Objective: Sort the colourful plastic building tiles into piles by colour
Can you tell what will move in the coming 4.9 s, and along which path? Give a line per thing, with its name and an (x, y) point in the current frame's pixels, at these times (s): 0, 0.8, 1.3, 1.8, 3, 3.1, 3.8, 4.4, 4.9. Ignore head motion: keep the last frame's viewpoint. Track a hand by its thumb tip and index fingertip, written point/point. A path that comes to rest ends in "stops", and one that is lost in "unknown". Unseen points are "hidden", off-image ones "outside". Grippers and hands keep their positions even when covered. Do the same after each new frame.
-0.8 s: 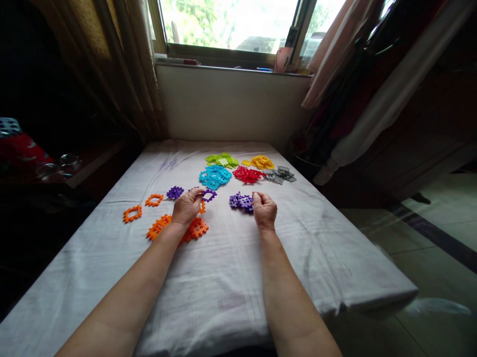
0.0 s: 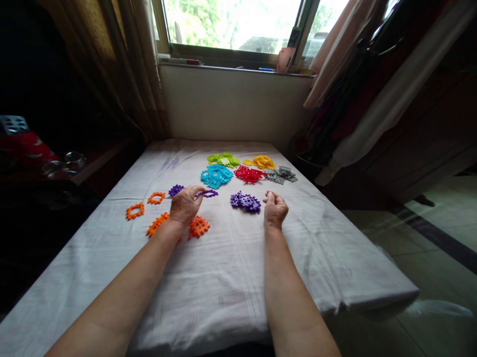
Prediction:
solid purple square tile: (197, 191) (197, 191) (197, 191) (197, 191) (197, 191) (197, 191) (197, 191) (210, 195) (223, 197)
purple open frame tile: (208, 193) (184, 202) (184, 202) (186, 201) (184, 203) (186, 202) (227, 200) (224, 201) hidden
pile of orange tiles: (179, 226) (171, 225) (148, 230) (152, 226) stops
left hand: (202, 194)/(206, 191) (213, 216)/(211, 211) (176, 207)/(175, 205) (186, 202)/(184, 202) (186, 208)/(181, 204) (186, 208)/(183, 206) (228, 198)/(223, 201) (213, 198)/(209, 193) (227, 201)/(221, 197)

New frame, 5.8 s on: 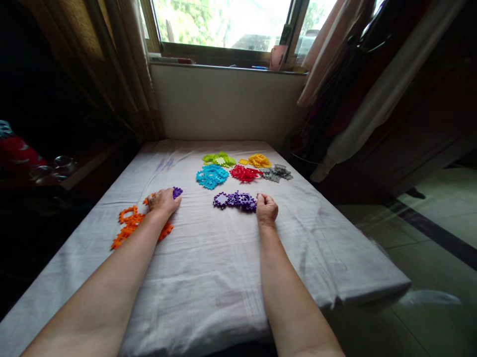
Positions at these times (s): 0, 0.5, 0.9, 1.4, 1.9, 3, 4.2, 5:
purple patterned tile: (177, 192) (222, 194) (223, 195) (221, 195) hidden hidden hidden hidden
orange patterned square tile: hidden hidden hidden hidden hidden hidden (171, 225) (221, 196)
pile of purple tiles: (241, 201) (241, 201) (241, 201) (237, 201) (239, 201) (267, 197) (277, 196) (277, 196)
pile of orange tiles: (136, 231) (136, 231) (136, 231) (136, 231) (136, 231) (151, 226) (157, 218) (157, 218)
left hand: (180, 197)/(174, 195) (223, 202)/(220, 186) (225, 204)/(222, 188) (224, 199)/(221, 187) (227, 195)/(225, 189) (158, 204)/(159, 195) (123, 190)/(132, 192) (113, 190)/(123, 190)
right hand: (260, 195)/(256, 195) (260, 194)/(256, 195) (260, 194)/(256, 195) (260, 194)/(255, 195) (261, 194)/(256, 195) (242, 197)/(244, 193) (171, 236)/(174, 224) (197, 211)/(199, 206)

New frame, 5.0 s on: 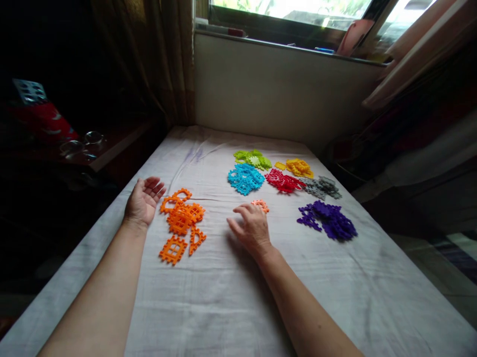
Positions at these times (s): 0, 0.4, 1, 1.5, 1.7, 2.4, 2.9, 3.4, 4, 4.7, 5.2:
orange window tile: (173, 250) (173, 250) (173, 250) (173, 250) (173, 250) (173, 250) (173, 250) (173, 251) (269, 218) (269, 222) (269, 223)
orange triangle tile: (196, 239) (197, 237) (260, 205) (259, 207) (259, 207) hidden hidden hidden hidden hidden hidden
orange lattice tile: hidden hidden (195, 212) (195, 212) (195, 213) (258, 206) (247, 211) stops
orange triangle tile: hidden hidden hidden hidden hidden (195, 215) (195, 215) (195, 215) (203, 216) (223, 231) (226, 229)
pile of orange tiles: (184, 218) (184, 218) (184, 218) (184, 218) (184, 218) (184, 218) (184, 218) (184, 218) (190, 223) (202, 233) (259, 221)
left hand: (140, 179)/(151, 180) (146, 178)/(153, 180) (146, 180)/(154, 180) (148, 179)/(154, 180) (147, 179)/(154, 180) (148, 179)/(155, 180) (149, 179)/(155, 180) (149, 179)/(154, 180) (195, 196)/(196, 196) (192, 190)/(199, 193) (177, 188)/(185, 190)
right hand: (228, 219)/(231, 213) (192, 250)/(199, 240) (257, 210)/(261, 206) (221, 216)/(221, 208) (194, 224)/(196, 211) (257, 212)/(258, 208) (233, 223)/(233, 218) (173, 266)/(181, 250) (260, 214)/(265, 213) (261, 221)/(263, 220) (221, 241)/(224, 228)

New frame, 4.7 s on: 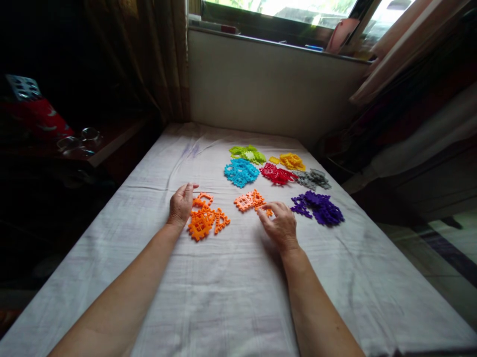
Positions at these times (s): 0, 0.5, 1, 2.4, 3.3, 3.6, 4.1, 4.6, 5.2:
orange triangle tile: (221, 221) (223, 219) (258, 212) hidden hidden hidden hidden hidden hidden
orange grid square tile: (198, 227) (198, 227) (198, 227) (266, 208) (261, 211) hidden hidden hidden hidden
orange openwork tile: hidden hidden hidden (203, 220) (211, 214) (255, 202) hidden hidden hidden
orange slotted tile: hidden hidden hidden hidden (207, 218) (207, 218) (207, 218) (213, 218) (238, 210)
pile of orange tiles: (201, 220) (252, 208) stops
left hand: (190, 182)/(197, 186) (176, 181)/(183, 184) (178, 182)/(184, 184) stops
right hand: (257, 210)/(258, 210) (219, 229)/(222, 218) (248, 213)/(261, 211) (259, 206)/(269, 202) (209, 222)/(210, 209) (251, 202)/(256, 196) (229, 210)/(231, 203) (216, 225)/(218, 217) (231, 211)/(233, 206)

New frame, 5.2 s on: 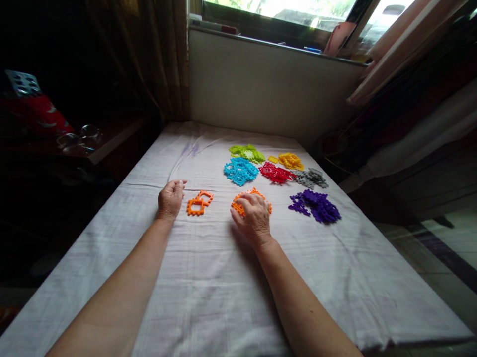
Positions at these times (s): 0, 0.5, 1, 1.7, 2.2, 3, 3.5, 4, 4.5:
orange square frame tile: (195, 207) (193, 209) (248, 201) hidden hidden hidden hidden hidden hidden
orange rounded frame tile: (205, 198) (205, 198) (205, 198) (204, 198) (240, 196) hidden hidden hidden hidden
pile of purple tiles: (317, 206) (317, 206) (317, 206) (317, 206) (317, 206) (317, 206) (311, 204) (255, 193) (236, 192)
pile of orange tiles: (252, 203) (252, 203) (252, 203) (252, 203) (252, 203) (267, 197) (264, 198) (230, 193) (212, 180)
pile of grey tiles: (312, 178) (312, 178) (312, 178) (312, 178) (312, 178) (312, 178) (312, 178) (312, 178) (302, 174)
left hand: (181, 181)/(186, 183) (180, 180)/(185, 182) (181, 181)/(185, 182) (180, 181)/(185, 182) (180, 181)/(184, 182) (181, 181)/(184, 182) (180, 181)/(183, 182) (185, 183)/(186, 182) (198, 190)/(197, 187)
right hand: (231, 209)/(233, 204) (194, 217)/(194, 206) (243, 208)/(248, 199) (203, 206)/(205, 196) (235, 201)/(239, 193) (249, 197)/(253, 189) (325, 192)/(323, 191) (252, 189)/(255, 182) (306, 165)/(308, 162)

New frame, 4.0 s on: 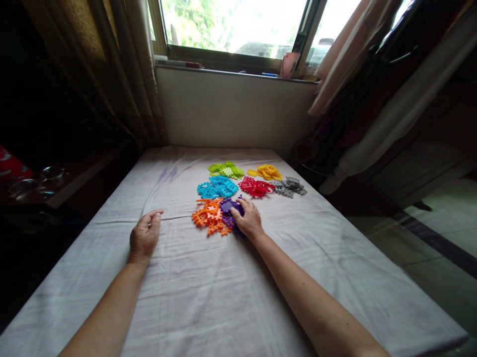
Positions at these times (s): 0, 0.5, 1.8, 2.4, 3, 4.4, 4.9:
pile of purple tiles: (233, 214) (209, 219) (209, 219) (209, 219) (209, 219) (200, 259) (197, 252)
pile of orange tiles: (210, 216) (182, 210) (182, 210) (182, 210) (182, 210) (173, 253) (175, 255)
pile of blue tiles: (218, 188) (218, 188) (218, 188) (218, 188) (184, 197) (193, 202) hidden
pile of grey tiles: (288, 187) (279, 186) (214, 196) (214, 196) (214, 196) (194, 223) (194, 210)
pile of yellow tiles: (268, 173) (268, 173) (251, 172) (215, 184) stops
pile of lime green tiles: (226, 171) (226, 171) (226, 171) (210, 172) (174, 184) stops
left hand: (159, 215)/(161, 212) (174, 219)/(174, 215) (167, 220)/(168, 211) (163, 219)/(165, 211) (168, 218)/(166, 208) (180, 266)/(171, 227) unknown
right hand: (232, 209)/(235, 200) (282, 176)/(284, 172) (254, 166)/(253, 169) (225, 161)/(229, 161) (184, 193)/(180, 188) (222, 269)/(217, 226) (186, 209)/(188, 191)

